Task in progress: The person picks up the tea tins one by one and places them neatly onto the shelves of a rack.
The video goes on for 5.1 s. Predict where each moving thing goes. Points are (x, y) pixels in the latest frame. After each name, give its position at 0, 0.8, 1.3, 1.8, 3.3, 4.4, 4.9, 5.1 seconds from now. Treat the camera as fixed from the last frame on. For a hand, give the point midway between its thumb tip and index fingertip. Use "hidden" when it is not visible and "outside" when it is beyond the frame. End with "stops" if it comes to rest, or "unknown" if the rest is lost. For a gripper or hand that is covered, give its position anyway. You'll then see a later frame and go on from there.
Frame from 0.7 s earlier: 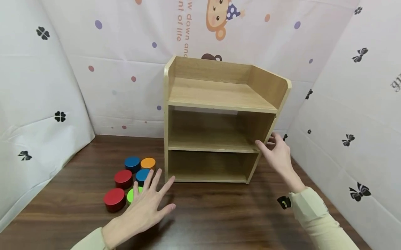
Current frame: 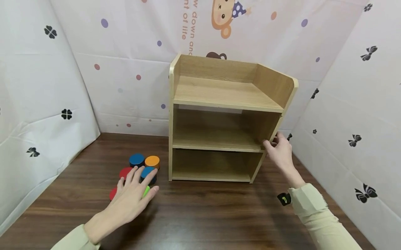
red round tea tin: (117, 194) (117, 194) (124, 195) (123, 195) (123, 195) (122, 196) (121, 190) (123, 185)
left hand: (158, 180) (131, 193) (129, 196) (127, 197) (126, 198) (126, 198) (125, 191) (127, 187)
right hand: (270, 138) (270, 141) (269, 143) (269, 145) (268, 129) (267, 112) stops

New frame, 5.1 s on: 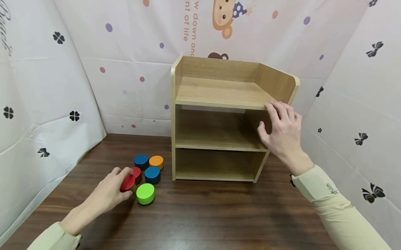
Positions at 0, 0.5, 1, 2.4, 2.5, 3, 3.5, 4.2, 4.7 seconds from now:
red round tea tin: (127, 183) (136, 170) (147, 158) (187, 108) (191, 103) (209, 85) (210, 83) (207, 87) (205, 87)
left hand: (131, 185) (141, 172) (151, 159) (195, 108) (199, 102) (213, 83) (214, 82) (211, 86) (213, 77)

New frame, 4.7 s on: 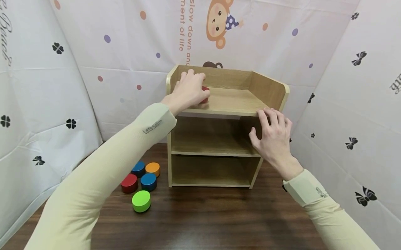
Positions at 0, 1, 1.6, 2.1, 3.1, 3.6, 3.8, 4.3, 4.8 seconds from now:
left hand: (207, 85) (197, 93) (168, 110) (149, 130) (133, 167) (132, 177) (132, 178) (132, 182) (132, 182)

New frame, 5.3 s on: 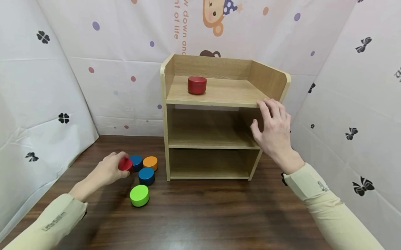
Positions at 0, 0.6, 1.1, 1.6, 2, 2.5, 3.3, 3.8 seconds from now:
red round tea tin: (125, 166) (133, 152) (142, 145) (148, 140) (157, 135) (180, 117) (223, 85) (238, 82)
left hand: (127, 167) (136, 152) (147, 145) (154, 140) (162, 135) (187, 118) (227, 82) (241, 79)

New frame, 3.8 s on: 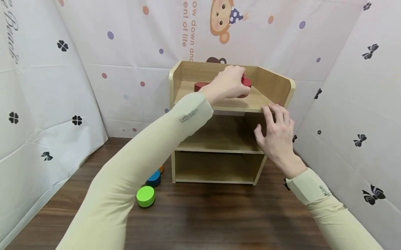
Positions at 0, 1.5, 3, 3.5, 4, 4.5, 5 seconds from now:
left hand: (246, 84) (249, 92) (190, 97) (142, 146) (143, 165) stops
right hand: (264, 115) (264, 117) (250, 154) stops

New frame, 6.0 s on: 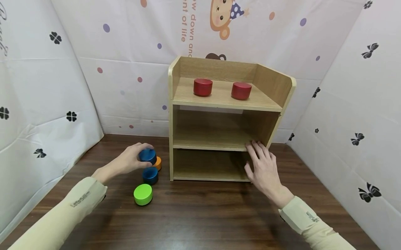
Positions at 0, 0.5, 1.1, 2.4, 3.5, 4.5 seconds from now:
blue round tea tin: (148, 156) (153, 162) (167, 163) (200, 132) stops
left hand: (152, 158) (157, 162) (173, 164) (205, 131) (206, 132) (164, 170)

